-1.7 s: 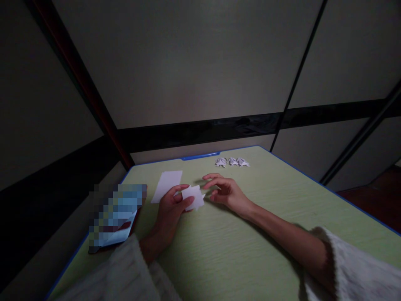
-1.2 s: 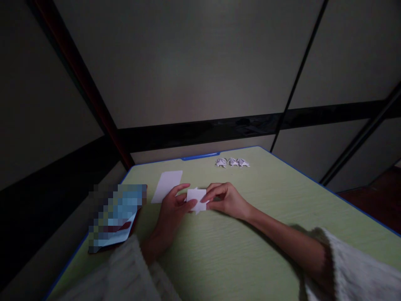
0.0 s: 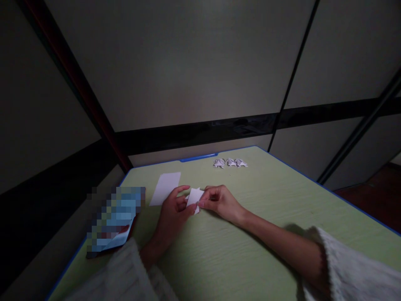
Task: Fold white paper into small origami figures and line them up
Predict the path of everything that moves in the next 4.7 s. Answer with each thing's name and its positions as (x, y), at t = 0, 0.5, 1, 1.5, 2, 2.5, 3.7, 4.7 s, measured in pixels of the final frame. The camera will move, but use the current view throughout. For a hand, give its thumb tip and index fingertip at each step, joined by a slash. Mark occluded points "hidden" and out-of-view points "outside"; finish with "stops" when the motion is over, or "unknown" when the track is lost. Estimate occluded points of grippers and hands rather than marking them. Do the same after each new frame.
left hand: (198, 204)/(191, 189) (200, 204)/(192, 190) (200, 204)/(191, 189) (198, 206)/(189, 188) (199, 205)/(190, 188) (200, 206)/(190, 187) (204, 210)/(191, 184) (200, 207)/(192, 187)
right hand: (196, 206)/(202, 207) (196, 203)/(203, 204) (196, 198)/(202, 204) (199, 203)/(203, 202) (200, 206)/(210, 193) (199, 200)/(200, 200) (199, 208)/(201, 212) (197, 208)/(200, 206)

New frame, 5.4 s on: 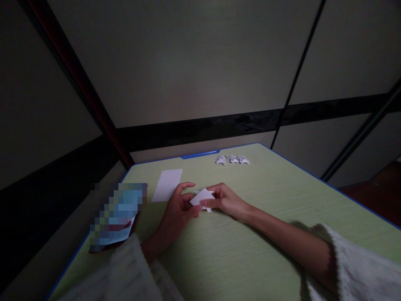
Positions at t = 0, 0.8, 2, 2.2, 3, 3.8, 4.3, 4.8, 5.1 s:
left hand: (204, 206)/(195, 188) (201, 203)/(196, 202) (199, 199)/(196, 195) (198, 200)/(198, 193) (198, 201)/(200, 203) (198, 203)/(201, 207) (198, 204)/(203, 208) (200, 203)/(203, 206) (200, 204)/(203, 205)
right hand: (199, 205)/(202, 207) (202, 195)/(205, 197) (201, 195)/(210, 200) (202, 192)/(208, 199) (207, 192)/(208, 200) (201, 193)/(205, 199) (204, 190)/(205, 201) (200, 196)/(202, 202) (202, 196)/(203, 201)

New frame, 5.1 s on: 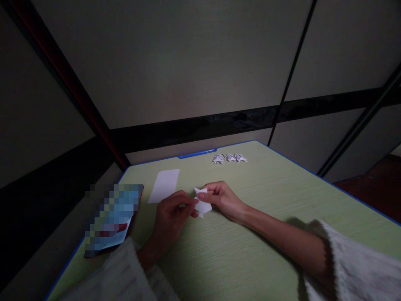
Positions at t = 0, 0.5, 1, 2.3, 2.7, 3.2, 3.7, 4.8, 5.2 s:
left hand: (196, 205)/(199, 205) (195, 198)/(196, 201) (201, 203)/(199, 211) (201, 202)/(199, 215) (199, 204)/(200, 211) (199, 202)/(199, 215) (194, 199)/(194, 214) (192, 195)/(193, 199) (188, 193)/(190, 202)
right hand: (198, 196)/(199, 201) (198, 198)/(199, 202) (196, 199)/(201, 204) (197, 198)/(200, 211) (198, 193)/(202, 204) (199, 191)/(202, 200) (200, 189)/(202, 194) (196, 199)/(201, 195) (195, 198)/(200, 196)

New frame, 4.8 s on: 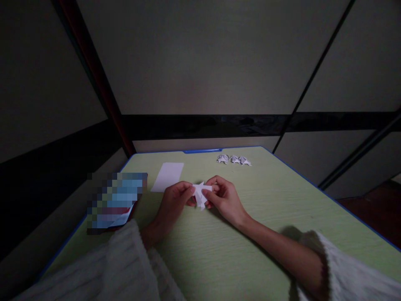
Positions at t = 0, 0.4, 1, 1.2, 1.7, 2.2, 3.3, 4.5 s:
right hand: (201, 193)/(206, 190) (201, 192)/(205, 191) (202, 193)/(197, 190) (202, 193)/(195, 193) (202, 195)/(195, 193) (201, 197)/(194, 196) (199, 195)/(196, 197) (201, 194)/(203, 198)

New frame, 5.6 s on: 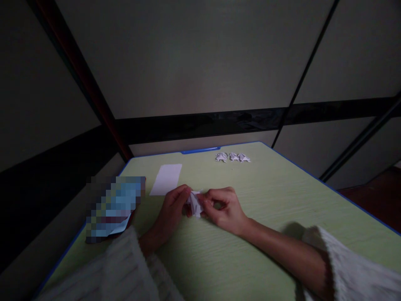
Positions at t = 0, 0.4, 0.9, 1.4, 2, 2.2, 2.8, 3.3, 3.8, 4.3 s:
white folded origami paper: (195, 204) (196, 203) (196, 204) (196, 204) (195, 204) (194, 204) (196, 205) (193, 198) (195, 193) (198, 198)
left hand: (193, 190)/(192, 203) (194, 190)/(192, 201) (193, 189)/(192, 201) (192, 190)/(193, 202) (192, 190)/(191, 202) (192, 189)/(191, 203) (196, 191)/(193, 205) (192, 186)/(192, 196) (200, 193)/(201, 196) (203, 198)/(204, 203)
right hand: (202, 201)/(207, 214) (204, 203)/(209, 216) (205, 203)/(210, 215) (204, 204)/(209, 216) (204, 204)/(209, 215) (204, 203)/(208, 214) (204, 205)/(207, 216) (199, 199)/(201, 203) (200, 195)/(204, 196) (201, 196)/(206, 202)

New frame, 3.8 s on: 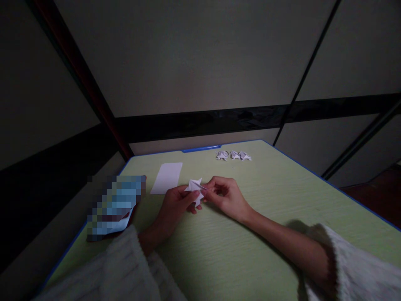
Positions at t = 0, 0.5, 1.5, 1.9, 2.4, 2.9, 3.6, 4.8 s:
white folded origami paper: (195, 191) (199, 196) (197, 194) (202, 203) (203, 210) (202, 205) stops
left hand: (201, 191)/(202, 194) (203, 197)/(205, 201) (205, 202)/(201, 203) (209, 215)/(203, 216) (210, 218)/(210, 216) (211, 214)/(208, 213) (212, 214)/(205, 217) (211, 211)/(206, 214)
right hand: (200, 193)/(204, 194) (202, 195)/(207, 200) (197, 195)/(206, 196) (198, 206)/(206, 203) (198, 199)/(209, 209) (205, 198)/(204, 201) (203, 198)/(206, 199) (201, 198)/(203, 200)

